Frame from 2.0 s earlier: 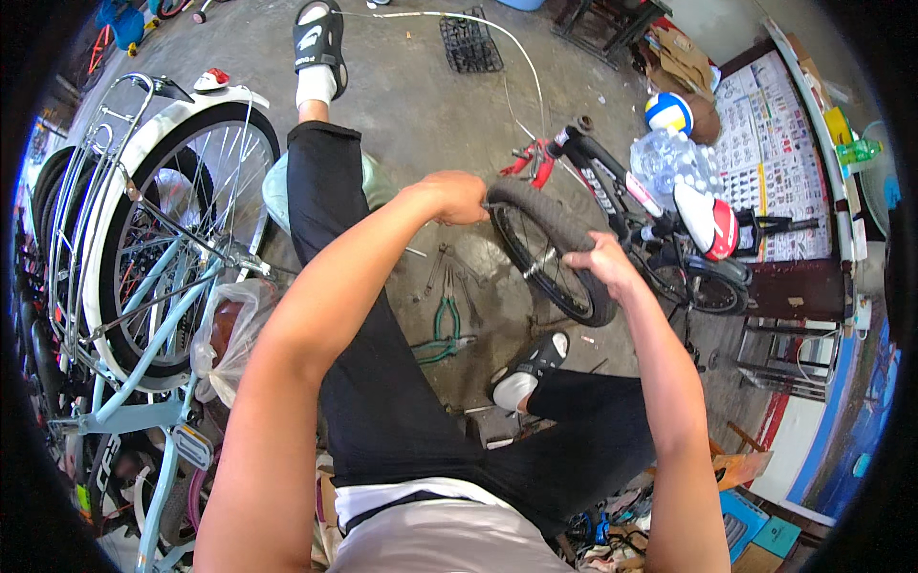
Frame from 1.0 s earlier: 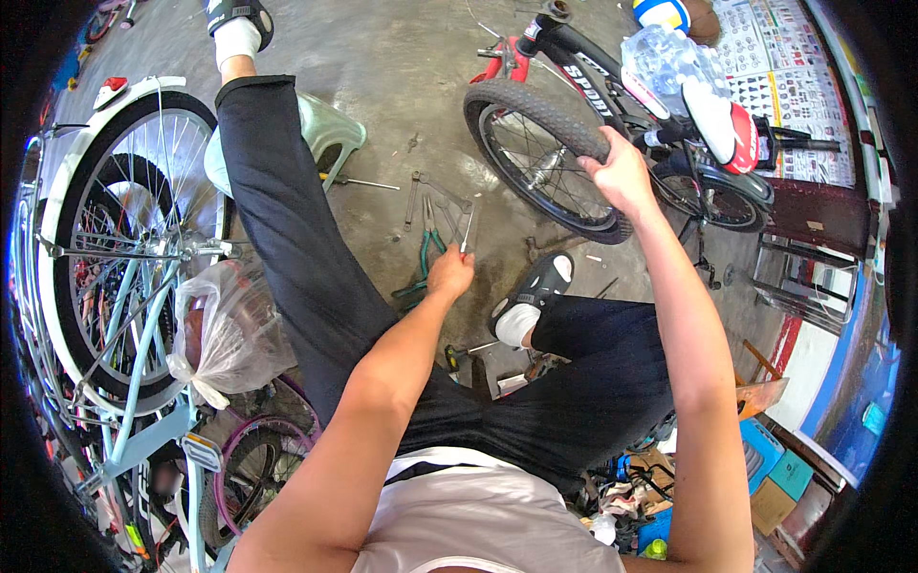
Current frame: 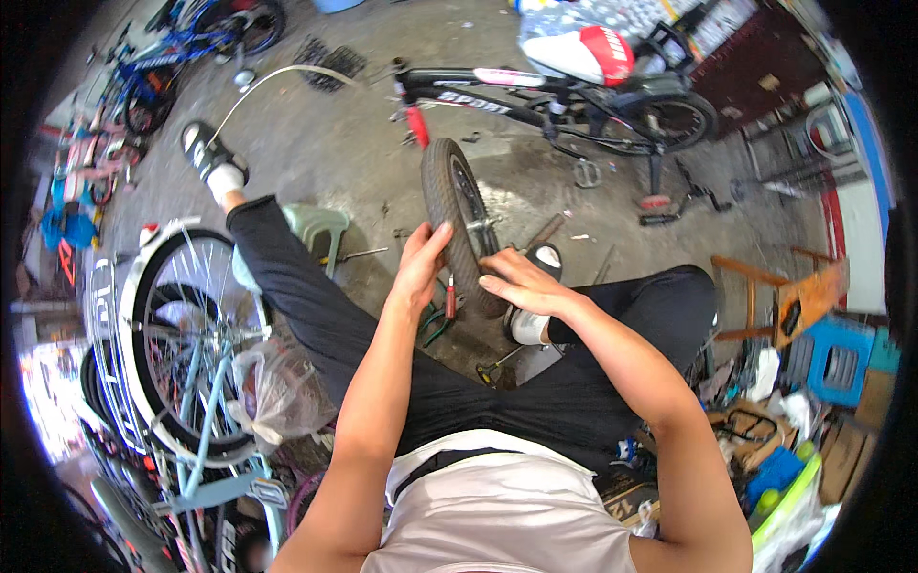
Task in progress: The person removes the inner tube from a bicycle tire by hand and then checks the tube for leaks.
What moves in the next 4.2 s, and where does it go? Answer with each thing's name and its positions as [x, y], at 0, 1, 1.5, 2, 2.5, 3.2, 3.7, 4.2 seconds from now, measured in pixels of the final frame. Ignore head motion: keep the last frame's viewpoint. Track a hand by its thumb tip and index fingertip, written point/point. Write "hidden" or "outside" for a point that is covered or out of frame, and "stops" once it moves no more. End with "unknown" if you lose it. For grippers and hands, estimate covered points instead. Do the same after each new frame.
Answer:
black knobby bicycle tire: [459, 226] [512, 236] [507, 238] [494, 246] [505, 220] [517, 233] [510, 243] [510, 218]
spoked wheel rim: [475, 223] hidden hidden [484, 251] [486, 222] [504, 233] [495, 265] [491, 225]
left hand: [447, 225]/[452, 222] [522, 256]/[515, 235] [467, 211]/[510, 230] [457, 157]/[486, 169] [490, 249]/[503, 284] [499, 245]/[503, 284] [490, 167]/[508, 184] [496, 256]/[509, 266]
right hand: [485, 279]/[486, 263] [540, 212]/[515, 215] [526, 217]/[511, 215] [519, 237]/[514, 242] [597, 215]/[577, 222] [546, 226]/[530, 236] [547, 239]/[522, 250] [570, 202]/[544, 215]

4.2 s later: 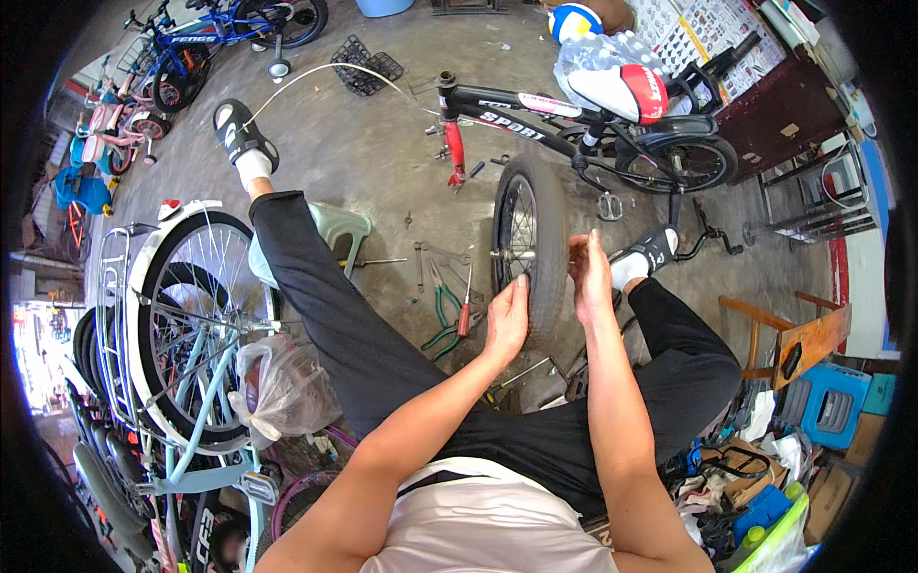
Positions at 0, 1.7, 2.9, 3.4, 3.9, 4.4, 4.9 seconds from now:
black knobby bicycle tire: [534, 244] [522, 268] [513, 257] [496, 251] [519, 235] [534, 252] [512, 251]
spoked wheel rim: [515, 249] [502, 263] [496, 255] [477, 253] [504, 237] [518, 270] [496, 260]
black inner tube: hidden hidden hidden hidden hidden [506, 226] [488, 254]
left hand: [518, 279]/[528, 290] [537, 254]/[536, 259] [492, 278]/[521, 297] [486, 278]/[513, 289] [522, 256]/[538, 262] [519, 212]/[536, 218] [466, 237]/[468, 249]
right hand: [593, 234]/[566, 244] [551, 250]/[554, 258] [534, 215]/[523, 227] [500, 196]/[501, 207] [569, 229]/[553, 229] [562, 236]/[544, 237] [533, 228]/[532, 244]

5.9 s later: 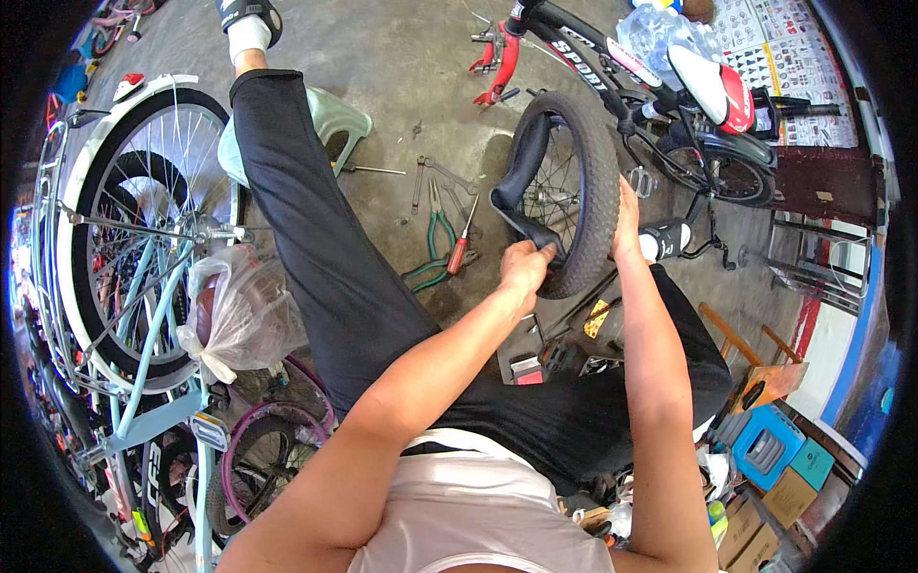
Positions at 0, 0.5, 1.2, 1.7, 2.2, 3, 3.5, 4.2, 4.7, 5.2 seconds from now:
black knobby bicycle tire: [568, 196] [562, 196] [571, 179] [557, 220] [564, 213] [574, 205] [560, 194] [542, 208] [563, 204] [551, 189]
spoked wheel rim: [554, 196] [547, 198] [555, 175] [539, 203] [547, 213] [563, 202] [540, 187] [555, 195] [547, 200] [537, 174]
black inner tube: [514, 201] [470, 187] [513, 200] [507, 214] [461, 237] [499, 180] [498, 216] [468, 233] [465, 244] [448, 237]
left hand: [555, 243]/[549, 259] [441, 175]/[443, 182] [552, 226]/[557, 222] [555, 204]/[563, 206] [442, 200]/[439, 208] [473, 158]/[488, 173] [550, 248]/[543, 251] [527, 208]/[534, 213] [471, 211]/[469, 224] [564, 184]/[538, 168]
right hand: [614, 176]/[598, 169] [607, 182]/[599, 172] [626, 189]/[607, 189] [606, 233]/[577, 230] [605, 218]/[589, 217] [622, 200]/[610, 204] [594, 166]/[585, 158] [572, 230]/[572, 238] [602, 218]/[587, 217] [583, 180]/[575, 188]

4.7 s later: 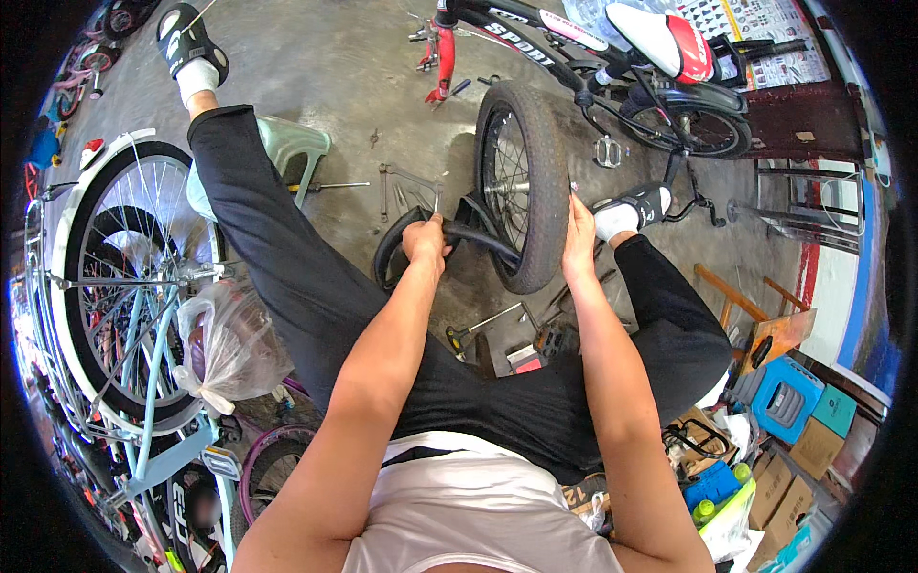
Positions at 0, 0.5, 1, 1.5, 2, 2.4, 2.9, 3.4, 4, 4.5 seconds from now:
black knobby bicycle tire: [525, 188] [509, 175] [499, 174] [510, 168] [490, 166] [494, 161] [498, 167] [526, 172] [529, 170] [519, 169]
spoked wheel rim: [508, 186] [492, 162] [478, 170] [489, 165] [505, 143] [508, 130] [505, 164] [512, 171] [518, 174] [508, 169]
black inner tube: [438, 244] [414, 241] [410, 247] [435, 223] [426, 209] [428, 204] [428, 204] [423, 192] [355, 153] [301, 52]
left hand: [438, 209]/[438, 223] [512, 168]/[485, 157] [455, 180]/[459, 186] [499, 205]/[509, 212] [480, 209]/[498, 208] [462, 198]/[493, 206] [468, 202]/[494, 208] [392, 160]/[426, 178] [367, 127]/[350, 112] outside
right hand: [567, 195]/[552, 197] [539, 160]/[534, 169] [524, 154]/[520, 167] [536, 143]/[529, 154] [508, 138]/[508, 155] [507, 122]/[509, 141] [521, 132]/[521, 151] [555, 159]/[547, 157] [569, 163]/[547, 161] [556, 158]/[546, 156]

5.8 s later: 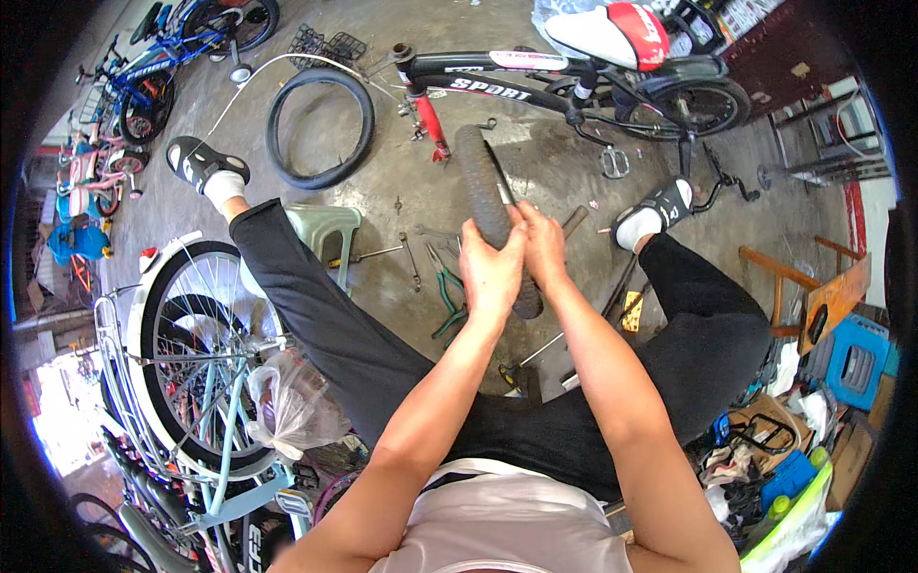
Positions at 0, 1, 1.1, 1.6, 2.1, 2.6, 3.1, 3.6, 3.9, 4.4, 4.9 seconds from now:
black knobby bicycle tire: [495, 215] [467, 235] [467, 236] [466, 239] [471, 235] [414, 230] [483, 232] [426, 237] [404, 248] [389, 242] [411, 242]
spoked wheel rim: [505, 201] [561, 217] [575, 212] [577, 209] [590, 211] [551, 217] stops
left hand: [518, 226]/[492, 220] [460, 244]/[434, 236] [459, 242]/[434, 235] [465, 251]/[438, 245] [471, 254]/[446, 245] [412, 282]/[382, 255] [443, 390]/[422, 301] [523, 279]/[517, 266] [498, 278]/[508, 268] [490, 269]/[501, 262] [494, 256]/[497, 247]
right hand: [507, 211]/[516, 219] [624, 208]/[596, 216] [643, 205]/[613, 211] [631, 187]/[606, 196] [635, 202]/[645, 206] [587, 248]/[588, 257] [539, 249]/[550, 236] [556, 270]/[547, 255] [552, 280]/[538, 264] stops

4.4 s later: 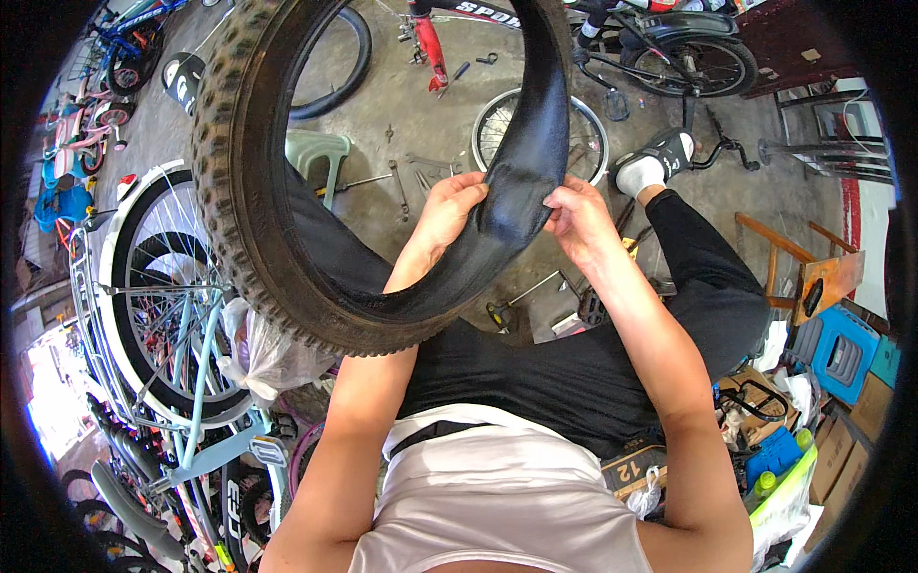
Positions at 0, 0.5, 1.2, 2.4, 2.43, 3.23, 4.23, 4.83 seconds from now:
black knobby bicycle tire: [380, 155] [403, 157] [388, 139] [537, 87] [547, 88] [396, 104] [597, 140] [608, 135]
left hand: [486, 188]/[497, 183] [490, 176]/[494, 169] [482, 176]/[480, 178] [468, 159]/[474, 171] [469, 160]/[473, 172] [425, 202]/[452, 212] [452, 168]/[461, 172] [455, 171]/[464, 170]
right hand: [549, 199]/[534, 178] [546, 201]/[533, 187] [509, 181]/[500, 185] [519, 166]/[503, 165] [520, 163]/[503, 163] [509, 217]/[496, 200] [538, 221]/[517, 216] [474, 153]/[499, 140]

